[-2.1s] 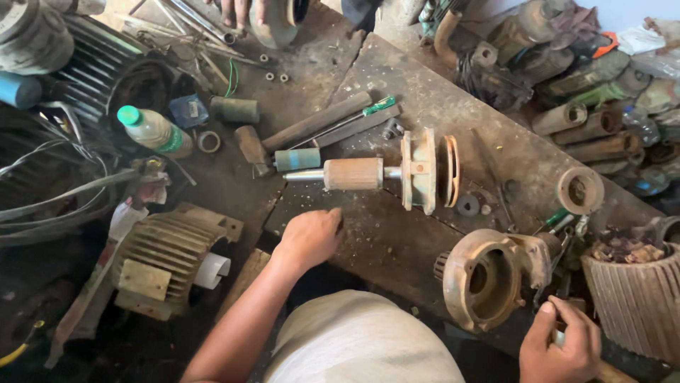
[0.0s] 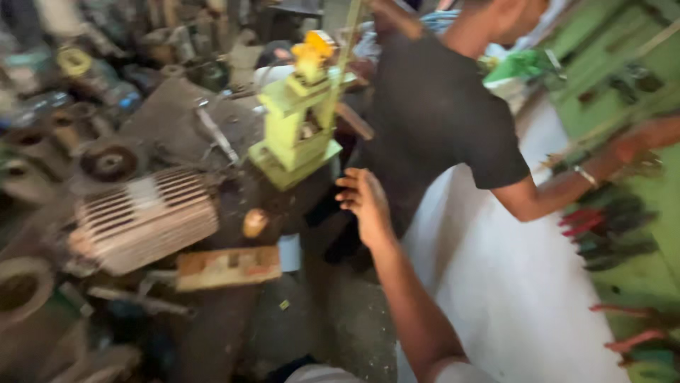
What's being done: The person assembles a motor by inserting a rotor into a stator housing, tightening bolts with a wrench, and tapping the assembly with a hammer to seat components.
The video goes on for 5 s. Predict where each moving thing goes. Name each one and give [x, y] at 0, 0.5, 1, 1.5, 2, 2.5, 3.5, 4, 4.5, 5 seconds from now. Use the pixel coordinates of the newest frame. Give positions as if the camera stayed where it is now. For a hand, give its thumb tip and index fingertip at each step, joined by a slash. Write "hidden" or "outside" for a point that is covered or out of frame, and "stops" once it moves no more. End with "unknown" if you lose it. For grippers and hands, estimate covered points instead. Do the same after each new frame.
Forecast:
right hand: [365, 174]/[347, 173] [385, 158]/[376, 156] [437, 167]/[430, 167] [249, 215]/[244, 210] [90, 329]/[88, 326] [99, 311]/[104, 305] outside outside/[112, 376] [74, 345]/[73, 335] [160, 276]/[159, 267]

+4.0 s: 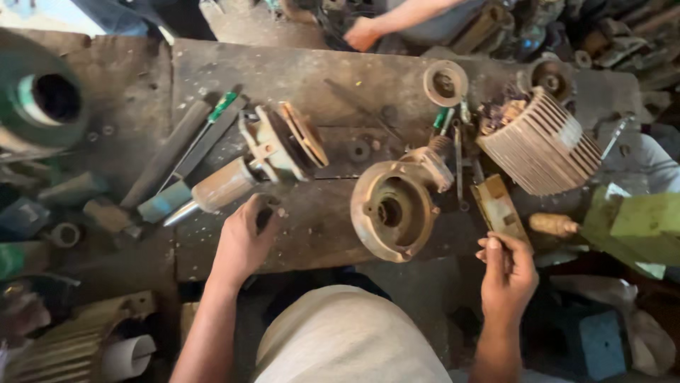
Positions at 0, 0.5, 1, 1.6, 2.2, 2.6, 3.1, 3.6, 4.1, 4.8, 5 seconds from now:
rusty round pump casing: [395, 210] [395, 210] [395, 210] [395, 210] [395, 210] [376, 201] [390, 206] [393, 205] [370, 201] [373, 208] [372, 200]
small silver open-ended wrench: hidden hidden [424, 140] [424, 140] [424, 140] [424, 140] [424, 140] [390, 127] [490, 152] [449, 289] [439, 293]
left hand: [280, 214]/[269, 206] [322, 242]/[313, 233] [372, 260]/[358, 255] [386, 297]/[370, 289] [402, 270]/[384, 258] [402, 206]/[373, 182] [403, 219]/[389, 187] [414, 231]/[399, 194] [373, 209]/[353, 179] [407, 257]/[407, 242] [401, 265]/[398, 248]
right hand: [493, 242]/[494, 236] [510, 203]/[508, 195] [494, 201]/[494, 194] [475, 185]/[480, 169] [481, 183]/[483, 173] [488, 177]/[486, 167] [419, 134]/[417, 127] [390, 131]/[384, 122] [464, 156]/[456, 144] [435, 288]/[417, 271] [427, 289]/[412, 274]

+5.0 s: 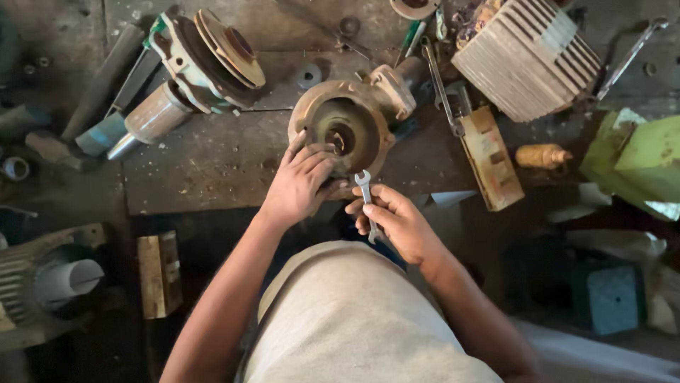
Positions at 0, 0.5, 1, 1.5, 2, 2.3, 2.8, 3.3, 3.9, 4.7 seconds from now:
small silver open-ended wrench: [369, 206] [384, 197] [349, 214] [337, 215] [342, 212] [344, 208] [357, 206] [371, 170] [390, 173] [357, 163]
left hand: [340, 183]/[335, 163] [341, 198]/[333, 170] [337, 184]/[334, 171] [338, 185]/[338, 171] [340, 188]/[336, 170] [340, 193]/[340, 158] [338, 199]/[334, 165] [334, 185]/[325, 153] [349, 194]/[343, 167] [363, 195]/[354, 172]
right hand: [368, 208]/[356, 194] [397, 198]/[413, 192] [352, 217]/[345, 217] [340, 213]/[335, 212] [344, 211]/[338, 214] [346, 205]/[335, 212] [350, 204]/[346, 217] [381, 179]/[382, 184] [397, 149]/[404, 172] [335, 135]/[342, 134]

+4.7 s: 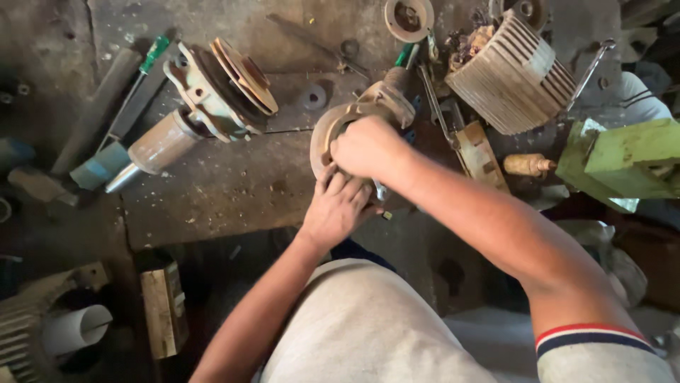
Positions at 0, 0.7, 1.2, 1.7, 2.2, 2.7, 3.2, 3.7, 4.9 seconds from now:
rusty round pump casing: [356, 138] [338, 132] [340, 128] [341, 128] [351, 143] [361, 147] [360, 142] [366, 137] [386, 143]
small silver open-ended wrench: [377, 183] [312, 167] [334, 171] [344, 186] [375, 203] [393, 207] [388, 166] hidden [421, 173]
left hand: [378, 211]/[367, 189] [347, 177]/[332, 153] [343, 175]/[340, 153] [342, 165]/[335, 147] [366, 190]/[368, 174] [381, 194]/[388, 181] [392, 188]/[376, 188] [376, 193]/[381, 179] [394, 179]/[391, 171]
right hand: [347, 154]/[354, 154] [359, 226]/[369, 224] [310, 196]/[305, 182] [335, 217]/[336, 199] [367, 220]/[367, 215] [397, 209]/[384, 225] [400, 166]/[400, 158] [379, 182]/[375, 178] [422, 181]/[416, 177]

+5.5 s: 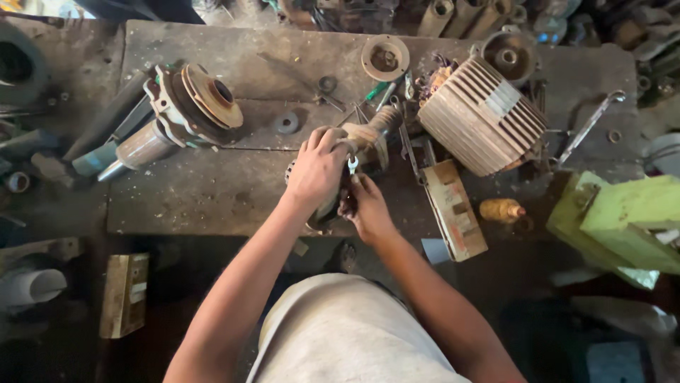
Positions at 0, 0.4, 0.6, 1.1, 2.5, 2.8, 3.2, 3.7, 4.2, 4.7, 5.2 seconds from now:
small silver open-ended wrench: [354, 179] [354, 175] [357, 176] [357, 178] [366, 164] [365, 165] [366, 164] [372, 176] [370, 167] [389, 175] [387, 168]
right hand: [354, 177]/[347, 181] [355, 176]/[349, 183] [354, 175]/[348, 181] [358, 178]/[353, 188] [368, 167]/[367, 166] [366, 170]/[366, 169] [365, 164]/[371, 170] [366, 172]/[366, 179] [384, 173]/[385, 168] [399, 172]/[398, 187] [391, 169]/[398, 181]

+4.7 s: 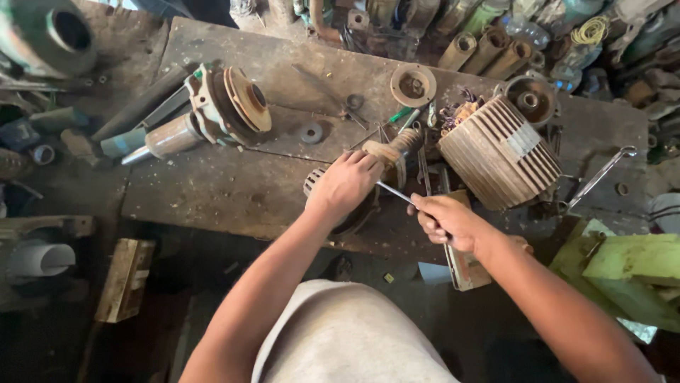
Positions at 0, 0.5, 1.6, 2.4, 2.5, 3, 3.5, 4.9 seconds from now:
small silver open-ended wrench: [404, 197] [404, 190] [393, 199] [399, 183] [406, 176] [416, 229] [411, 238] [415, 237]
left hand: [370, 179]/[374, 172] [368, 176]/[372, 170] [368, 175]/[378, 159] [370, 174]/[372, 171] [370, 175]/[371, 172] [376, 181]/[374, 168] [375, 176]/[378, 161] [370, 172]/[383, 151]
right hand: [415, 195]/[412, 210] [408, 191]/[412, 204] [389, 209]/[388, 207] [404, 189]/[413, 187] [412, 182]/[418, 179] [420, 236]/[416, 239] [415, 247]/[408, 253] [419, 248]/[412, 254]

